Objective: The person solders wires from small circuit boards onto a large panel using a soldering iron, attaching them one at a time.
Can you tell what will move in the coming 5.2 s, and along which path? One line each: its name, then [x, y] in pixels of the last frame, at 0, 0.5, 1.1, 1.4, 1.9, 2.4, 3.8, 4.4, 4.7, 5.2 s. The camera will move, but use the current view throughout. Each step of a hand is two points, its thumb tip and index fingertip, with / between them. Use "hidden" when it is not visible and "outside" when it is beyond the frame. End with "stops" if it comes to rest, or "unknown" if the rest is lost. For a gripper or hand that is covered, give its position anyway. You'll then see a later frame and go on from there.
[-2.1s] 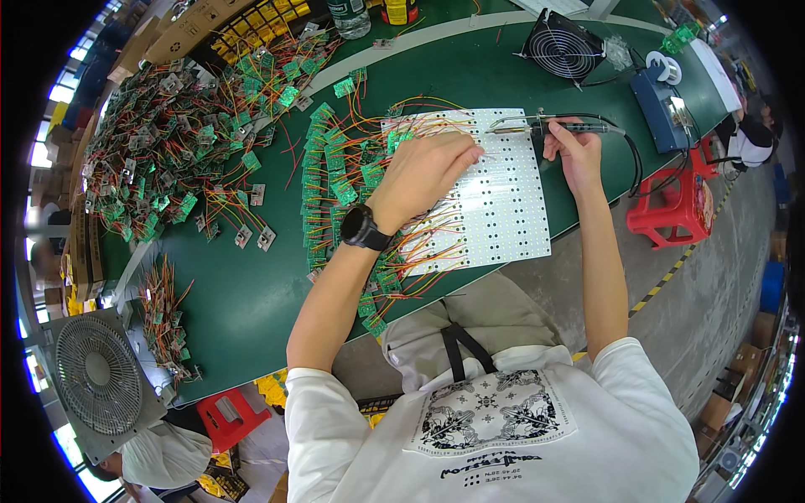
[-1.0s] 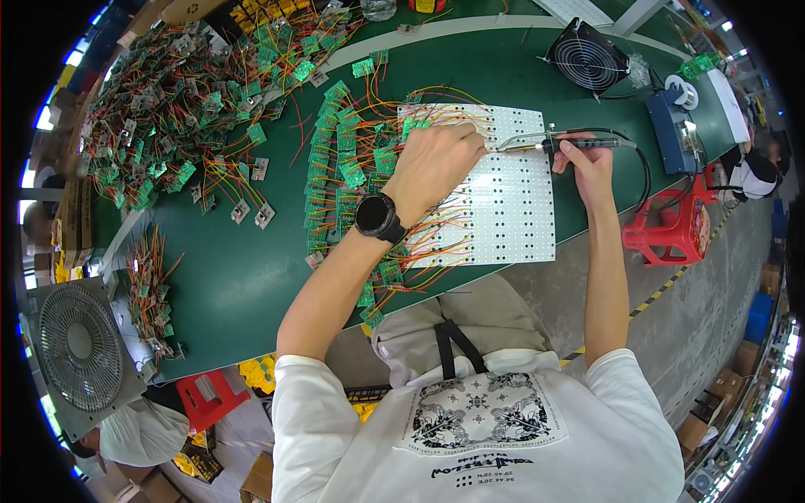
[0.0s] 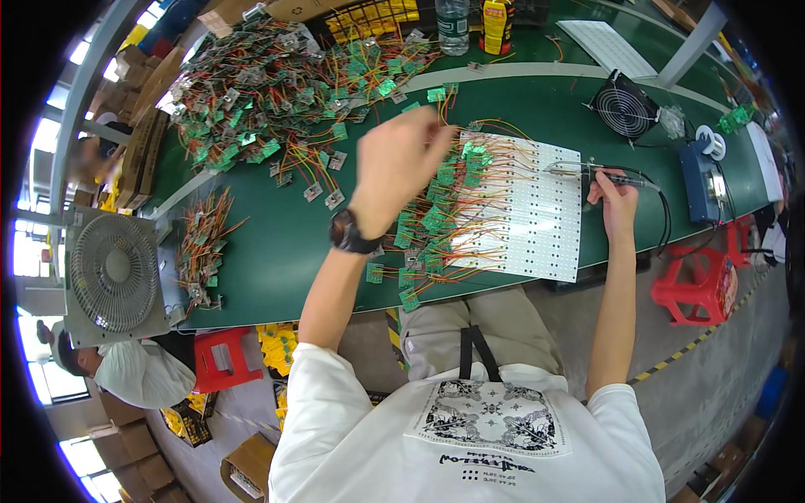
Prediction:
small wired circuit board: [333, 199] [314, 193] [379, 248] hidden hidden hidden hidden hidden hidden hidden
left hand: [449, 133]/[435, 129] [318, 205]/[312, 198] [383, 194]/[387, 190] [508, 175]/[504, 175] [530, 179]/[526, 176] [519, 184]/[518, 179] [517, 184]/[518, 179] [530, 194]/[526, 190] [526, 190]/[521, 186] [524, 186]/[519, 181]

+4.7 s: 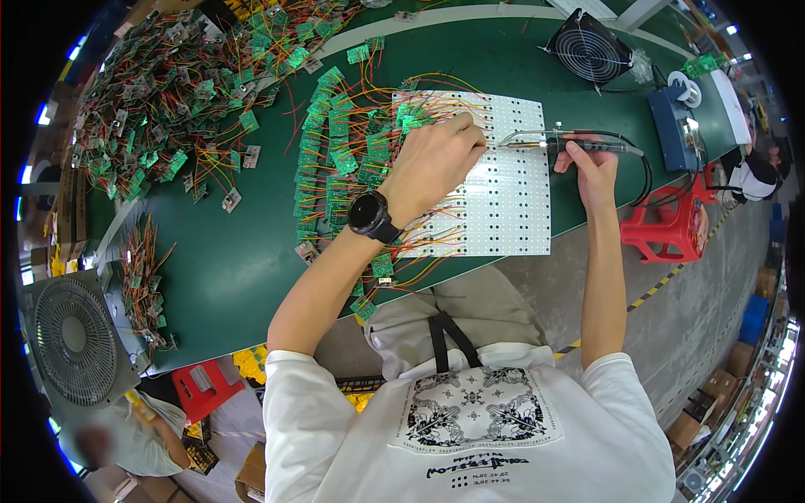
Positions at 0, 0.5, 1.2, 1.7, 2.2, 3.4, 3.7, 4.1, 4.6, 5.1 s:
small wired circuit board: [230, 199] [230, 199] [230, 199] [230, 199] [214, 204] [370, 287] [387, 291] stops
left hand: [482, 153]/[475, 149] [479, 148]/[472, 144] [480, 149]/[473, 145] [451, 114]/[432, 100] [229, 194]/[210, 196] [488, 180]/[481, 177] [468, 163]/[467, 159] [464, 159]/[462, 157] [466, 162]/[465, 158] [482, 159]/[482, 149]

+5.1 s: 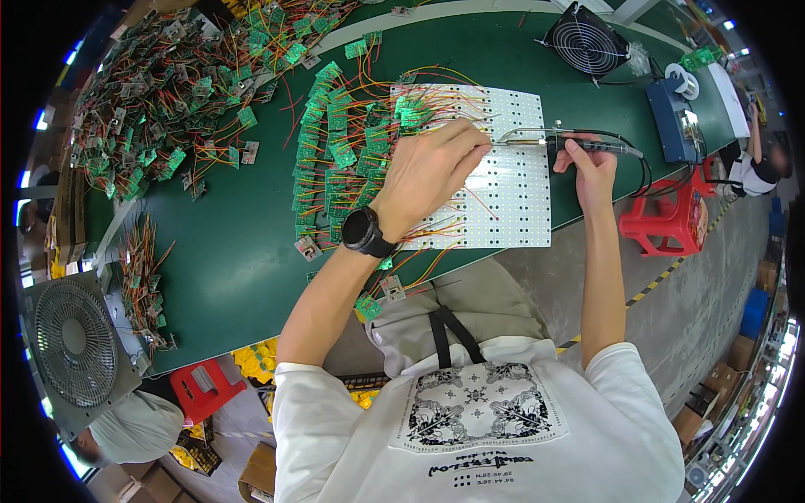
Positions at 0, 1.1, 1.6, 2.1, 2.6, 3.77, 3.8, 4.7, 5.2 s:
large white LED panel: [475, 170] [475, 170] [475, 170] [475, 170] [475, 170] [475, 170] [475, 170] [480, 165] [465, 120]
small wired circuit board: [392, 288] [393, 288] [392, 289] [394, 288] [395, 290] [390, 268] [390, 268] hidden hidden
small wired circuit board: [234, 156] [234, 156] [234, 156] [234, 156] [234, 156] [236, 158] [236, 157] [460, 265] [449, 203]
left hand: [481, 150]/[481, 140] [483, 163]/[473, 158] [477, 163]/[472, 160] [479, 160]/[472, 156] [478, 163]/[471, 160] [241, 152]/[224, 168] [241, 152]/[225, 165] [458, 246]/[453, 245] [448, 186]/[446, 186]
right hand: [569, 143]/[565, 133] [569, 145]/[565, 134] [570, 147]/[566, 135] [567, 149]/[565, 135] [566, 150]/[563, 138] [568, 131]/[565, 125] [567, 130]/[563, 125] [573, 131]/[568, 126] [579, 130]/[573, 127]

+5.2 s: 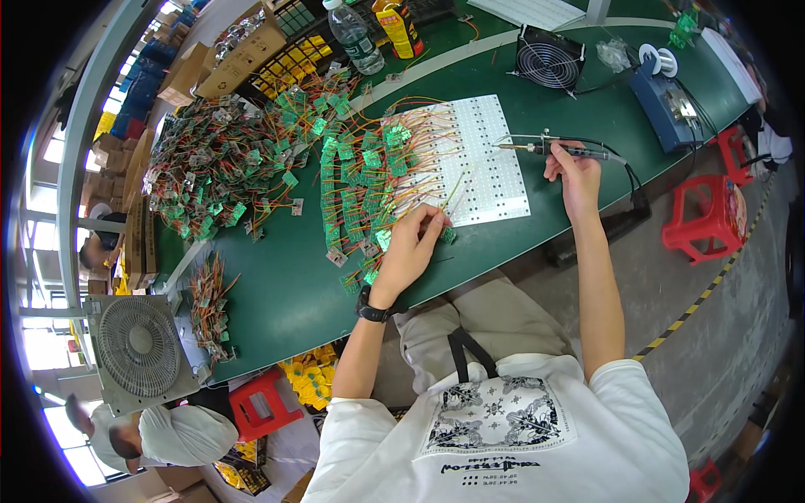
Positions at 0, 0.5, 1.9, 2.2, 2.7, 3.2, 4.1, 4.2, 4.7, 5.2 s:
soldering iron: [572, 151] [571, 153] [550, 129] stops
small wired circuit board: [448, 234] [428, 214] hidden hidden hidden hidden hidden hidden hidden hidden
left hand: [442, 219]/[443, 220] [424, 183]/[428, 183] [450, 161]/[449, 159] stops
right hand: [554, 147]/[551, 146] [553, 150]/[550, 147] [531, 133]/[528, 126] stops

